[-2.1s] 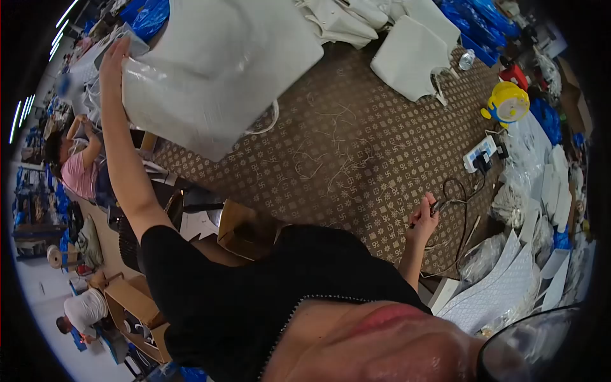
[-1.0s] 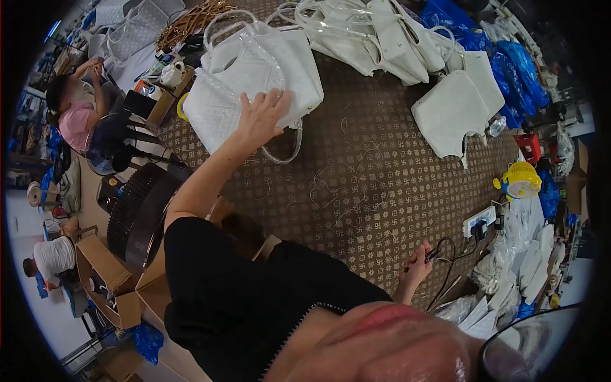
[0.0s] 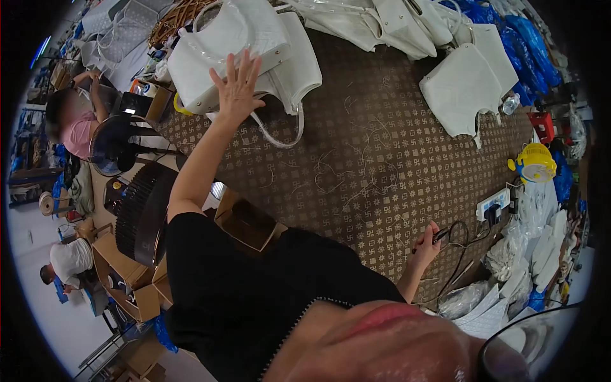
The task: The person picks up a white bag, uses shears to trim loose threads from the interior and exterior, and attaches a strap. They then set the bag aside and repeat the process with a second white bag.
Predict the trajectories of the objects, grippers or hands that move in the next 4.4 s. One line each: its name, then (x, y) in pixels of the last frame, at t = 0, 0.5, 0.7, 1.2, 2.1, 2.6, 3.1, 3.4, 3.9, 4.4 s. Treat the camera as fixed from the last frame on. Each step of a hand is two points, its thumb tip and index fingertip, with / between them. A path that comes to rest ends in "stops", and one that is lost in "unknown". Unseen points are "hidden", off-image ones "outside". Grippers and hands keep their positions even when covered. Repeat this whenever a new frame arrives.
white handbag: (227, 53) (221, 38) (221, 36) (236, 39) (231, 41) stops
white handbag: (460, 91) (460, 91) (460, 91) (460, 91) (468, 96) (429, 208) (385, 251) (387, 248) (396, 259) (399, 263)
black thread shears: (435, 237) (441, 241) (438, 240) (441, 231) (465, 132) (443, 245) (424, 279) (425, 276) (425, 291) (391, 265)
left hand: (260, 99)/(261, 60) (258, 55)/(254, 24) (239, 47)/(231, 32) (261, 50)/(250, 34) (275, 105)/(272, 92) (389, 179)/(392, 162) (397, 196)/(390, 194) (401, 207)/(388, 199) (394, 218)/(380, 222) (391, 234)/(384, 234)
right hand: (431, 227)/(432, 223) (437, 229)/(438, 225) (433, 230)/(434, 225) (435, 223)/(433, 218) (460, 132)/(460, 127) (440, 242)/(443, 240) (419, 276)/(419, 273) (421, 271)/(420, 268) (424, 274)/(426, 273) (378, 256)/(387, 248)

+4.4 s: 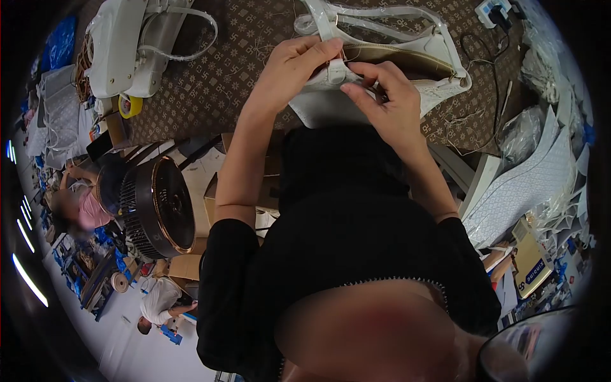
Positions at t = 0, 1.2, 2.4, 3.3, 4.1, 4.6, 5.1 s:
white handbag: (377, 74) (403, 83) (395, 75) (378, 80) stops
black thread shears: (379, 91) (387, 87) (374, 88) (378, 127) (363, 131) stops
left hand: (337, 45)/(341, 57) (338, 131)/(350, 111) (336, 142)/(346, 133) (335, 138)/(347, 143) (336, 139)/(341, 143) stops
right hand: (350, 87)/(353, 69) (361, 93)/(352, 90) (350, 104)/(346, 105) (382, 137)/(380, 133) (368, 140)/(366, 127) stops

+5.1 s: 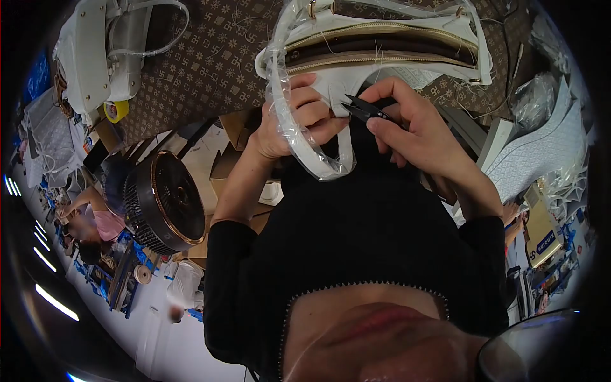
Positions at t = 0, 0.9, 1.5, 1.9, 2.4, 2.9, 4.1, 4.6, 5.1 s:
white handbag: (374, 53) (373, 53) (371, 54) (372, 54) (373, 53) (381, 58) (389, 48) (381, 50) (381, 56)
black thread shears: (366, 109) (359, 109) (398, 90) (387, 92) (412, 96) (462, 67) (394, 68) (437, 60) (362, 16)
left hand: (337, 119)/(342, 125) (338, 119)/(342, 125) (335, 120)/(342, 125) (335, 118)/(347, 124) (334, 120)/(347, 124) (326, 24)/(325, 29) (324, 20)/(323, 26) (320, 17)/(319, 27) (321, 36)/(323, 39)
right hand: (373, 124)/(370, 105) (365, 105)/(371, 123) (395, 69)/(387, 114) (363, 109)/(360, 88) (379, 114)/(379, 106) (434, 63)/(409, 46) (359, 71)/(370, 69) (404, 53)/(404, 49) (337, 35)/(336, 45)

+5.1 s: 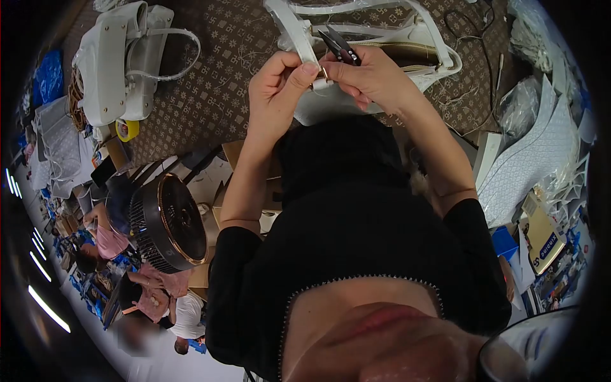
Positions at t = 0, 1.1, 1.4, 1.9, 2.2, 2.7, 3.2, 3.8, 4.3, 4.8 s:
white handbag: (358, 78) (292, 75) (293, 65) (295, 68) (296, 73) (304, 75) (306, 73) (326, 99) (326, 99) (326, 104)
black thread shears: (341, 48) (397, 41) (399, 51) (398, 55) (398, 70) (389, 81) (378, 82) (398, 81) (402, 92) (379, 97)
left hand: (309, 66)/(312, 68) (200, 75)/(190, 76) (333, 43)/(333, 28) (335, 59)/(331, 45) (336, 80)/(341, 63) (343, 115)/(350, 115) (339, 118)/(341, 120) (360, 33)/(352, 49) (345, 69)/(353, 68) (350, 48)/(357, 63)
right hand: (322, 65)/(322, 74) (372, 46)/(365, 39) (375, 50)/(368, 45) (372, 58)/(366, 53) (371, 73)/(366, 68) (361, 92)/(357, 87) (358, 94)/(357, 93) (392, 93)/(387, 82) (391, 96)/(387, 91) (372, 101)/(378, 96)

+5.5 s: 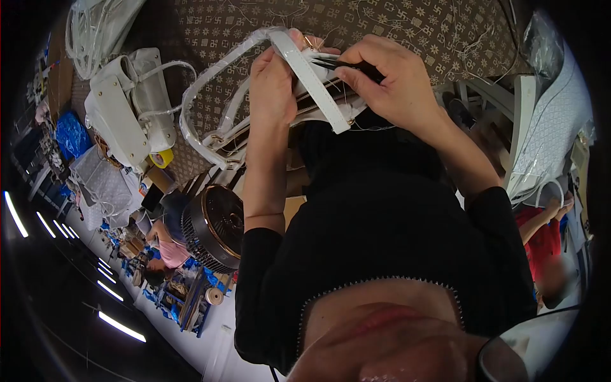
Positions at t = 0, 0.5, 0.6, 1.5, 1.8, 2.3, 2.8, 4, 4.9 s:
white handbag: (298, 100) (300, 102) (299, 101) (298, 101) (297, 102) (290, 120) (298, 126) (285, 127) (292, 118)
black thread shears: (351, 68) (347, 65) (347, 64) (332, 56) (327, 58) (351, 74) (395, 109) (393, 90) (392, 79)
left hand: (296, 32)/(316, 41) (291, 33)/(312, 42) (292, 33)/(313, 42) (290, 31)/(311, 37) (292, 35)/(309, 38) (292, 39)/(312, 34) (244, 94)/(251, 68) (282, 67)/(278, 66) (271, 86)/(266, 86)
right hand: (344, 72)/(351, 66) (342, 70)/(349, 63) (340, 70)/(347, 61) (328, 61)/(345, 63) (325, 67)/(340, 63) (322, 97)/(332, 78) (367, 122)/(375, 112) (364, 105)/(371, 97) (359, 91)/(364, 84)

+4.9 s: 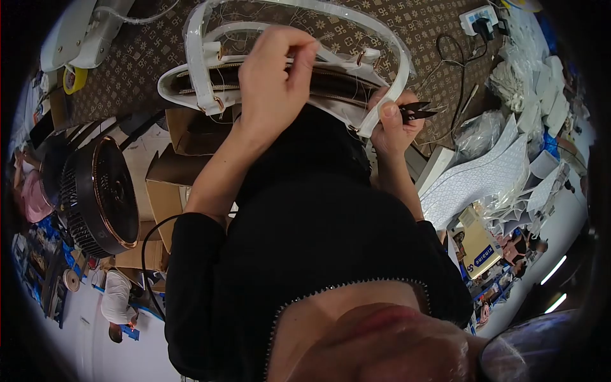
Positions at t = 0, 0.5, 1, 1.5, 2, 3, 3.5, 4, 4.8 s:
white handbag: (296, 91) (275, 98) (268, 96) (272, 95) (271, 88) (277, 92) (298, 86) (328, 96) (327, 92)
black thread shears: (415, 112) (431, 109) (420, 121) (423, 151) (426, 120) (429, 130) (424, 128) (422, 167) (393, 111)
left hand: (317, 51)/(312, 46) (368, 103)/(365, 66) (356, 117)/(376, 51) (339, 113)/(350, 81) (338, 108)/(332, 92) (348, 117)/(345, 125) (363, 171)/(365, 108) (339, 144)/(340, 126) (335, 142)/(344, 128)
right hand: (387, 105)/(385, 102) (413, 102)/(394, 101) (376, 120)/(379, 101) (368, 152)/(370, 139) (383, 117)/(384, 106) (373, 129)/(381, 122) (392, 121)/(383, 109) (401, 136)/(398, 133) (370, 106)/(367, 88)

